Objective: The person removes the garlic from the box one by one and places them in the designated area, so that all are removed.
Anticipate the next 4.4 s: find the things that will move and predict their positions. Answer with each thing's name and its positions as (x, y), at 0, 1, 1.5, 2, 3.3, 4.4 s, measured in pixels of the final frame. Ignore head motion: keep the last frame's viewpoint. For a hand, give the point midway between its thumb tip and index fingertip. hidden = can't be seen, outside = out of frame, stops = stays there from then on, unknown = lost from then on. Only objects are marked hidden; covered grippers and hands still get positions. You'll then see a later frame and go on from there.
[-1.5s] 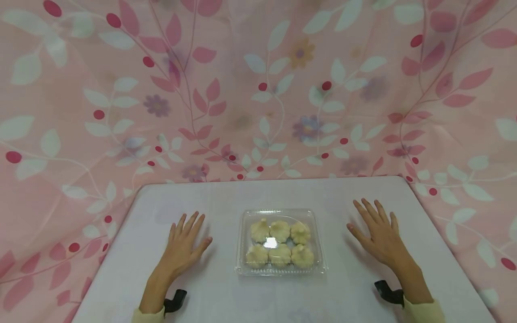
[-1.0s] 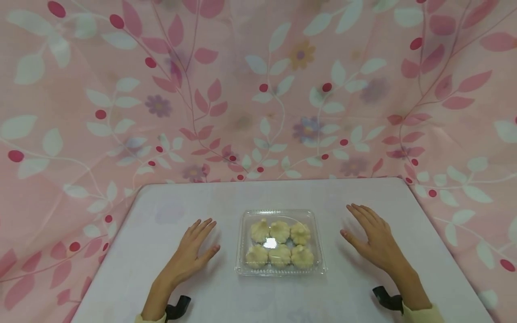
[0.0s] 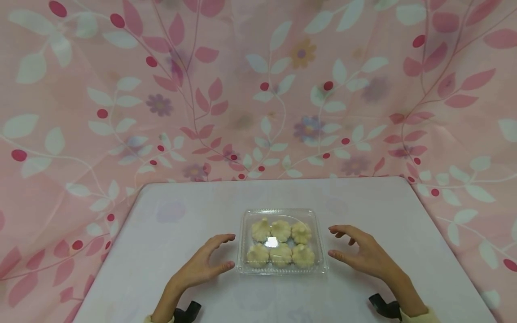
left hand: (232, 250) (236, 260) stops
right hand: (329, 243) (322, 258) stops

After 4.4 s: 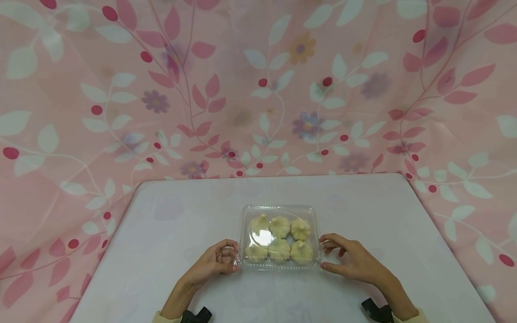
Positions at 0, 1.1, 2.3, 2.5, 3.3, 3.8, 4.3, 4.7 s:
clear plastic clamshell box: (279, 238) (279, 237) (280, 236) (280, 235) (280, 234) (280, 231) (280, 225) (280, 222)
left hand: (236, 262) (235, 259) (237, 257) (236, 254) (231, 232) (230, 212) (232, 191) (234, 187)

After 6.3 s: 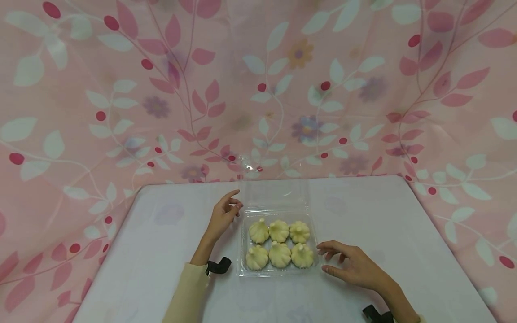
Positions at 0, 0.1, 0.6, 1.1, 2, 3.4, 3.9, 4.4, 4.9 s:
left hand: (237, 198) (237, 199) (237, 201) (237, 203) (238, 204) (240, 240) (245, 252) (248, 257) (250, 258)

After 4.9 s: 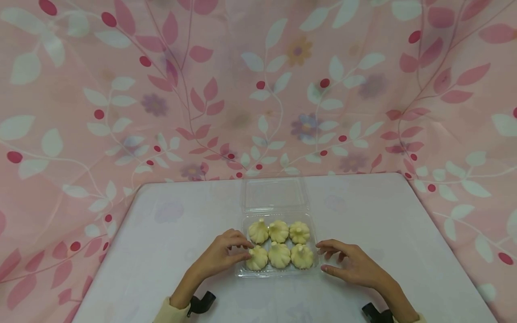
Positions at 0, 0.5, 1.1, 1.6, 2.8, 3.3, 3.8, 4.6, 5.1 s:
white garlic bulb: (257, 258) (257, 259) (255, 257) (248, 248) (223, 232) stops
left hand: (249, 256) (249, 256) (246, 254) (234, 244) (212, 225) (214, 225) (217, 225) (217, 227) (223, 232)

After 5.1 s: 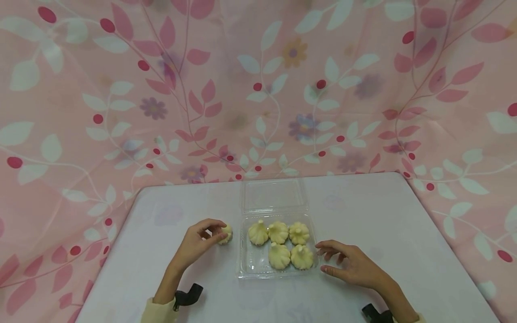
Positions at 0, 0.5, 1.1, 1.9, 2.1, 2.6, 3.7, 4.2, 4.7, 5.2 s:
white garlic bulb: (279, 257) (279, 257) (279, 257) (279, 257) (279, 257) (279, 257) (280, 258) (280, 258) (277, 254) (270, 248)
left hand: (223, 233) (236, 239) (250, 242) (262, 244) (265, 245) (269, 247) (274, 252) (274, 252) (270, 248) (264, 243)

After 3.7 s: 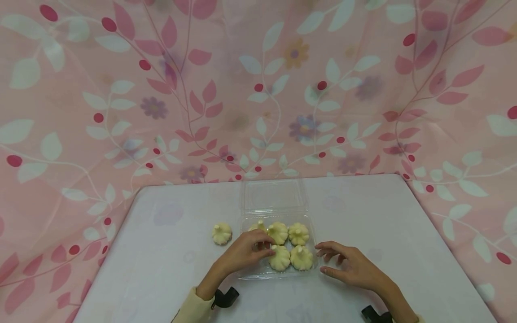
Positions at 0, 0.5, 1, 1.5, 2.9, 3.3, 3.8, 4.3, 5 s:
white garlic bulb: (279, 258) (279, 259) (277, 254) (270, 248) (240, 229) (231, 224) (219, 220) (208, 218) (200, 221)
left hand: (274, 252) (274, 252) (270, 249) (264, 244) (229, 226) (220, 222) (207, 219) (195, 217) (189, 218)

